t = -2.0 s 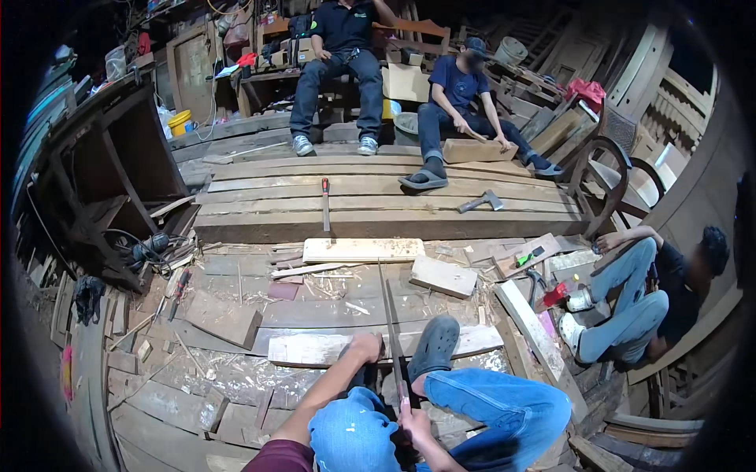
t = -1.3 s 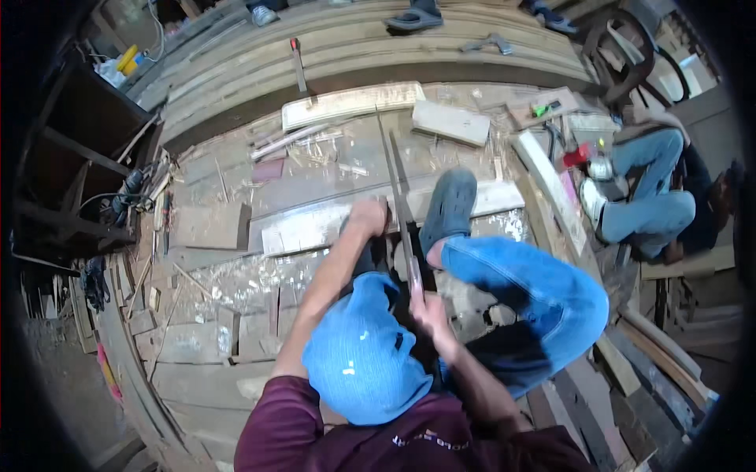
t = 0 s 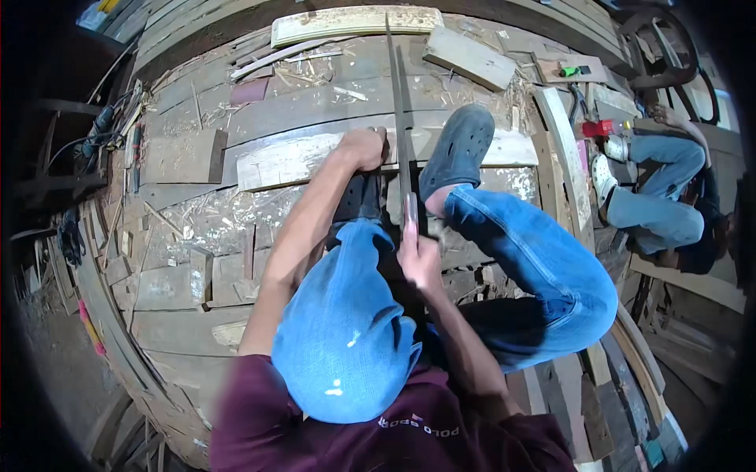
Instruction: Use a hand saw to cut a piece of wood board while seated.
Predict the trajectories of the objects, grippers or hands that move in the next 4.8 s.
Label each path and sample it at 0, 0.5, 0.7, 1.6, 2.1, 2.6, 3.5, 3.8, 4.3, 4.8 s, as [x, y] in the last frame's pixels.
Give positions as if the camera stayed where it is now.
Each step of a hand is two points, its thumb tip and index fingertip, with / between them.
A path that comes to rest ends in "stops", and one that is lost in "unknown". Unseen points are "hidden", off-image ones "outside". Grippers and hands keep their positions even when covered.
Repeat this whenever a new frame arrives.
hand saw with reddish handle: [403, 147] [408, 129] [401, 163] [408, 171] [414, 177] [410, 162] [414, 188] [418, 179] [419, 189] [414, 171]
right hand: [411, 223]/[402, 253] [410, 203]/[402, 237] [409, 231]/[402, 263] [421, 249]/[416, 275] [429, 246]/[420, 274] [422, 241]/[417, 272] [425, 268]/[422, 292] [439, 264]/[434, 294] [435, 260]/[430, 292] [435, 259]/[430, 290]

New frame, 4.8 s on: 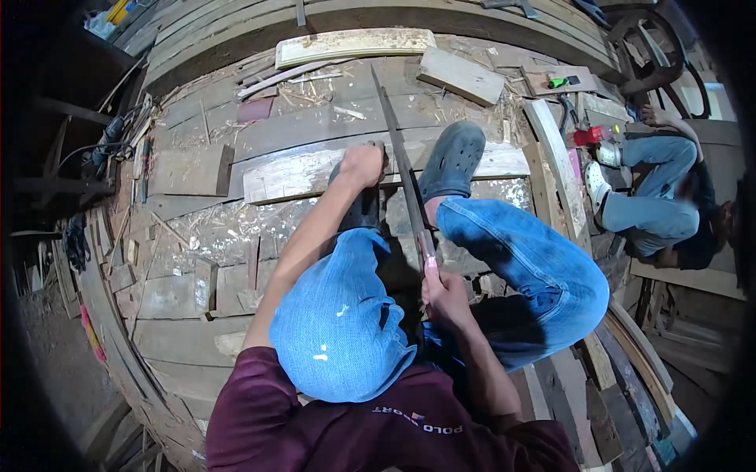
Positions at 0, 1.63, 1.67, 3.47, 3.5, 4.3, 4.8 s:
left hand: [377, 161]/[376, 152] [379, 166]/[378, 155] [378, 166]/[378, 154] [379, 166]/[376, 155] [377, 168]/[375, 154] [380, 172]/[377, 156] [370, 177]/[374, 160]
right hand: [429, 264]/[425, 295] [422, 276]/[420, 304] [419, 274]/[417, 303] [416, 255]/[411, 283] [412, 253]/[407, 280] [408, 248]/[405, 274] [407, 260]/[402, 279]

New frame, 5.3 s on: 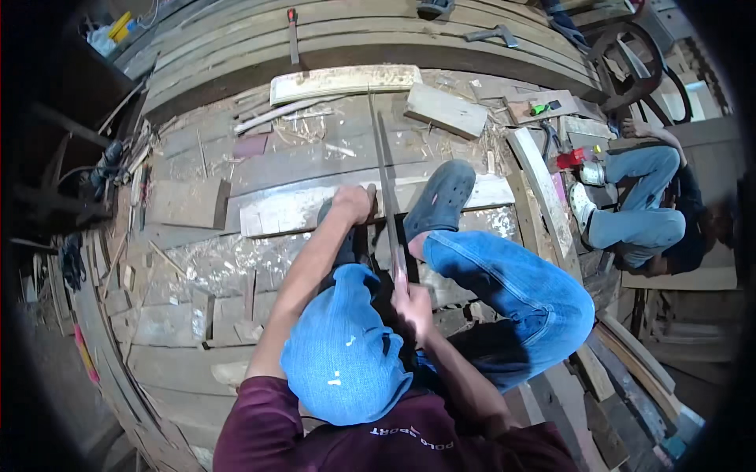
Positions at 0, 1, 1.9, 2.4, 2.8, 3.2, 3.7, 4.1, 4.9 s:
hand saw with reddish handle: [389, 212] [390, 211] [390, 220] [379, 208] [397, 198] [384, 206] [394, 193] [392, 190] [391, 199]
right hand: [402, 273]/[399, 302] [405, 274]/[401, 300] [396, 280]/[395, 305] [393, 277]/[392, 301] [404, 263]/[400, 283] [396, 273]/[391, 294] [393, 257]/[391, 281] [400, 253]/[397, 279] [394, 259]/[392, 282]

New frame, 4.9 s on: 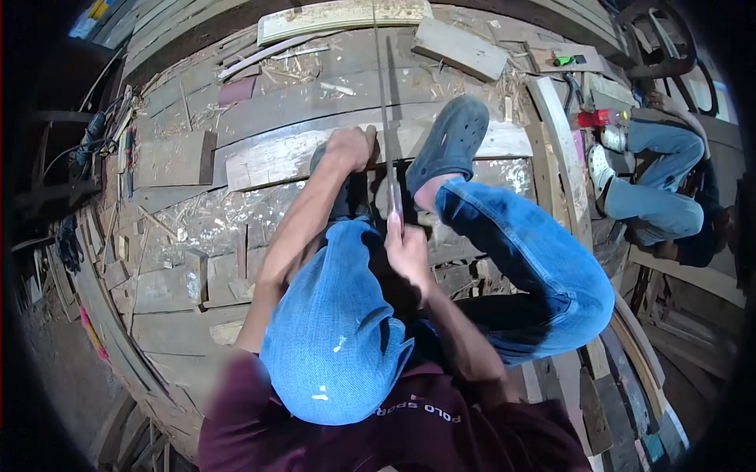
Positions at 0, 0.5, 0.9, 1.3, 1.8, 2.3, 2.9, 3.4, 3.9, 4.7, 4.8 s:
hand saw with reddish handle: [387, 142] [396, 125] [387, 132] [387, 154] [386, 134] [381, 139] [379, 134] [378, 137] [377, 133] [383, 134] [387, 135]
left hand: [362, 150]/[364, 134] [360, 147]/[364, 132] [358, 150]/[370, 124] [353, 150]/[360, 129] [359, 155]/[356, 135] [356, 153]/[355, 140] [355, 150]/[352, 141] [350, 160]/[341, 136] [347, 149]/[337, 126] [353, 137]/[349, 133] [352, 138]/[349, 135]
right hand: [391, 211]/[388, 237] [401, 198]/[395, 234] [395, 214]/[393, 238] [399, 235]/[394, 261] [417, 202]/[410, 234] [408, 213]/[406, 243] [398, 203]/[396, 233] [382, 197]/[376, 220] [372, 196]/[365, 214] [389, 198]/[380, 223] [389, 198]/[380, 223]

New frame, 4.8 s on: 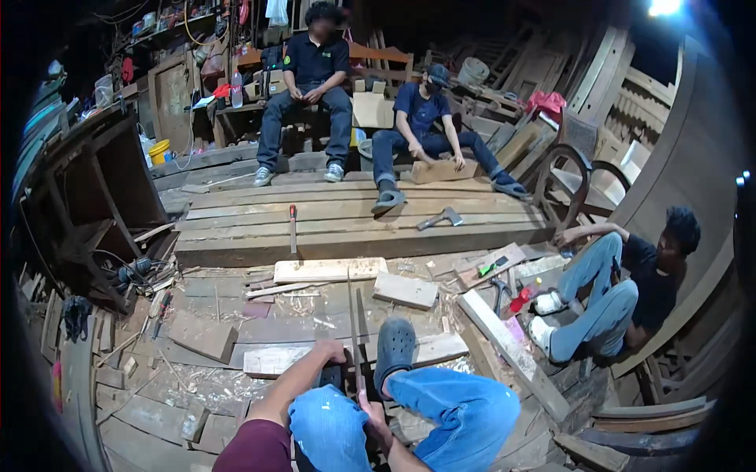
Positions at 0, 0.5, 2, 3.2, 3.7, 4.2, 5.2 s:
hand saw with reddish handle: [357, 352] [350, 357] [377, 348] [362, 354] [359, 352] [358, 348] [354, 347]
right hand: [360, 392]/[355, 413] [362, 394]/[363, 415] [375, 399]/[370, 419] [371, 404]/[372, 422] [369, 401]/[370, 423] [372, 396]/[368, 421] [358, 405]/[364, 415]

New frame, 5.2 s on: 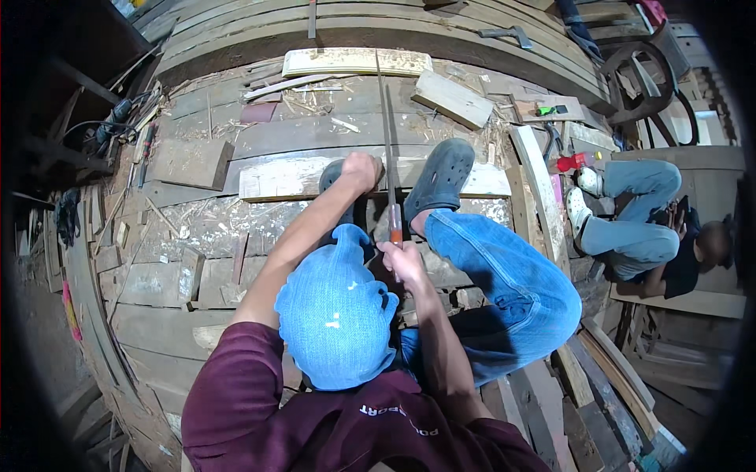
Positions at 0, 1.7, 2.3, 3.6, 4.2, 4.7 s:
hand saw with reddish handle: [389, 163] [393, 174] [394, 192] [394, 201] [392, 197] [396, 182]
right hand: [382, 242]/[388, 257] [391, 257]/[391, 267] [393, 251]/[389, 271] [402, 270]/[397, 296] [396, 265]/[392, 289] [402, 251]/[396, 280]

